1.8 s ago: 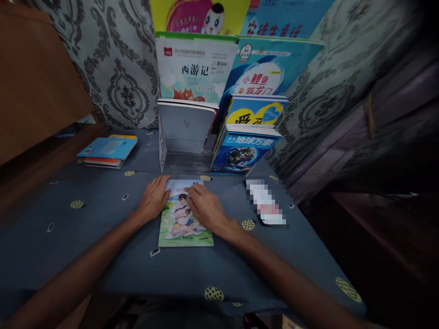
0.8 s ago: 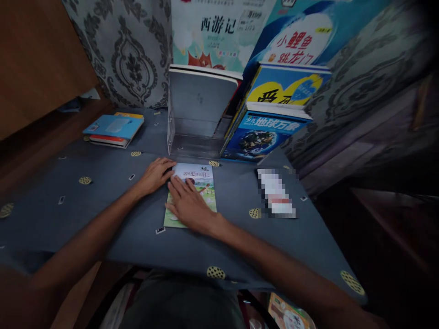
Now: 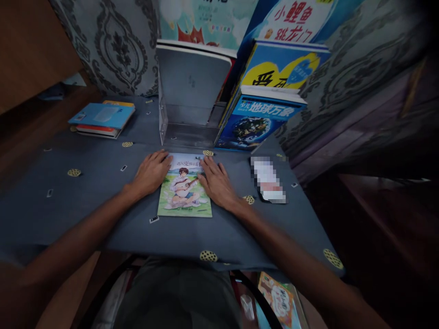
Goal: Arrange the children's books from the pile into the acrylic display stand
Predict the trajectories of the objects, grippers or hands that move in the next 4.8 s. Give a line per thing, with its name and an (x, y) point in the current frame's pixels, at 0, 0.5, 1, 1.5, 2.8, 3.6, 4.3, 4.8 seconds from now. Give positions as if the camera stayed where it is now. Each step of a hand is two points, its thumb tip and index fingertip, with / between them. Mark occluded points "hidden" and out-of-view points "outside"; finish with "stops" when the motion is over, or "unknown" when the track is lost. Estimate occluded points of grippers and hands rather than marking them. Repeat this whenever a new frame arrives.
children's book with guitar-playing boy on cover: (186, 184) (185, 183) (186, 183) (187, 184) (188, 161) (191, 153) (190, 112) (197, 53)
left hand: (169, 164)/(174, 159) (171, 170)/(175, 161) (181, 198)/(177, 176) (175, 180)/(171, 160) (174, 152)/(174, 152) (170, 152)/(172, 145) (171, 106)/(167, 110) (167, 49)/(168, 53)
right hand: (199, 175)/(198, 161) (198, 212)/(191, 194) (195, 209)/(192, 189) (189, 174)/(191, 161) (208, 170)/(203, 171) (214, 161)/(212, 170) (213, 113)/(214, 126) (221, 64)/(221, 76)

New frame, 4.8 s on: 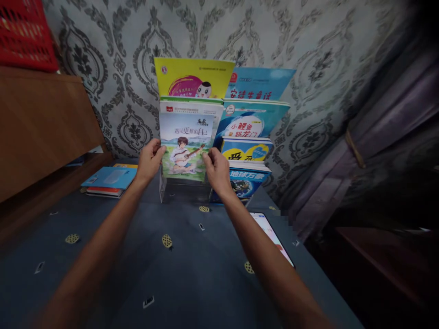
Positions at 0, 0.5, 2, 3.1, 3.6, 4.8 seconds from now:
children's book with guitar-playing boy on cover: (186, 148) (184, 157) (185, 162) (182, 162) stops
left hand: (166, 147)/(167, 147) (164, 154)/(166, 156) (167, 163)/(167, 163) (161, 160)/(164, 160) (161, 160)/(164, 160) (121, 193)/(118, 186)
right hand: (202, 154)/(203, 160) (203, 160)/(200, 160) (198, 175)/(203, 159) (196, 176)/(200, 160) (196, 176)/(199, 159) (191, 198)/(198, 179)

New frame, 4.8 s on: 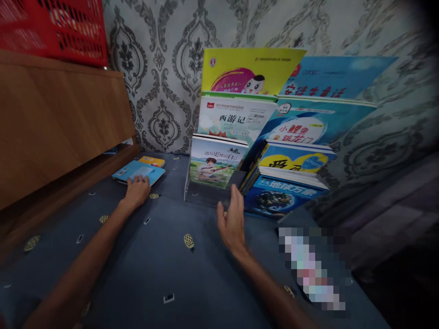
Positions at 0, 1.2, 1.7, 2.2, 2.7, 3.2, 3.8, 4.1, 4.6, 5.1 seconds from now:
blue children's book with girl in straw hat on cover: (139, 173) (170, 233) (171, 232) (174, 246) (201, 292) (195, 309) (232, 328) (209, 273) (205, 259) (202, 254)
left hand: (149, 185)/(146, 177) (181, 238)/(187, 225) (155, 217)/(160, 208) (163, 225)/(165, 213) (193, 283)/(198, 259) outside/(216, 319) (194, 327)/(209, 317) (187, 225)/(191, 221) (183, 220)/(184, 217) (178, 219)/(189, 215)
right hand: (221, 203)/(232, 183) (204, 237)/(197, 222) (164, 234)/(168, 215) (192, 253)/(195, 228) outside/(223, 275) outside/(214, 327) (243, 321)/(236, 300) (221, 281)/(210, 268) (221, 260)/(221, 249) (166, 283)/(162, 270)

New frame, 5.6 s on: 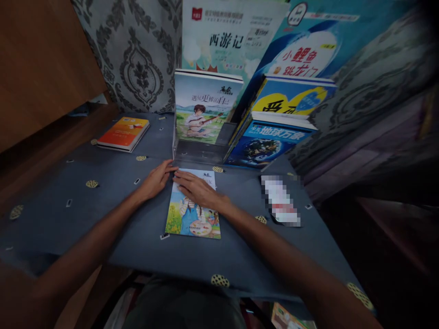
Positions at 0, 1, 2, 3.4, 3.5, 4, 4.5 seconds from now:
blue children's book with girl in straw hat on cover: (194, 201) (193, 201) (191, 197) (195, 171) stops
left hand: (170, 174)/(176, 162) (174, 185)/(179, 175) (182, 180)/(178, 170) (187, 174)/(185, 169) (187, 175)/(186, 170) (186, 174)/(188, 169) (189, 175)/(187, 165)
right hand: (178, 186)/(171, 179) (207, 234)/(202, 213) (212, 218)/(205, 202) (214, 188)/(214, 189) (213, 189)/(213, 192) (213, 189)/(214, 192) (218, 187)/(215, 192)

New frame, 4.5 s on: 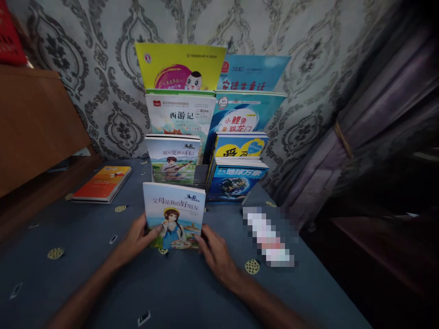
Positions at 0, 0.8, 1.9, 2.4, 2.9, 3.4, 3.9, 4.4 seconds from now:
blue children's book with girl in straw hat on cover: (174, 218) (173, 187) (176, 144) (175, 146) stops
left hand: (165, 227)/(164, 215) (163, 195)/(156, 189) (159, 152)/(152, 145) stops
right hand: (197, 235)/(195, 241) (191, 199)/(190, 203) (191, 159)/(191, 161) (192, 159)/(190, 161) (192, 160)/(189, 160) stops

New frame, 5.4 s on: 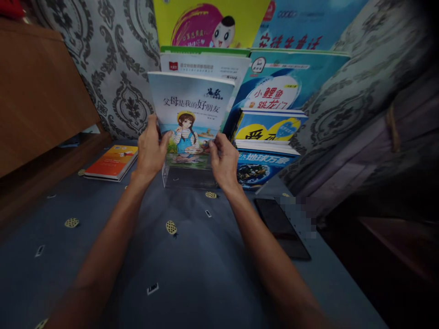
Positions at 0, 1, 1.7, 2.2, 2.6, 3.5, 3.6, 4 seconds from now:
blue children's book with girl in straw hat on cover: (189, 123) (190, 126) (190, 127) (190, 128) (192, 129) (192, 135) (192, 135) (190, 139)
left hand: (175, 129)/(164, 120) (175, 132)/(165, 126) (174, 133)/(166, 127) (174, 134)/(168, 130) (173, 136)/(169, 132) (172, 144)/(168, 131) (172, 142)/(165, 120) (173, 144)/(160, 112)

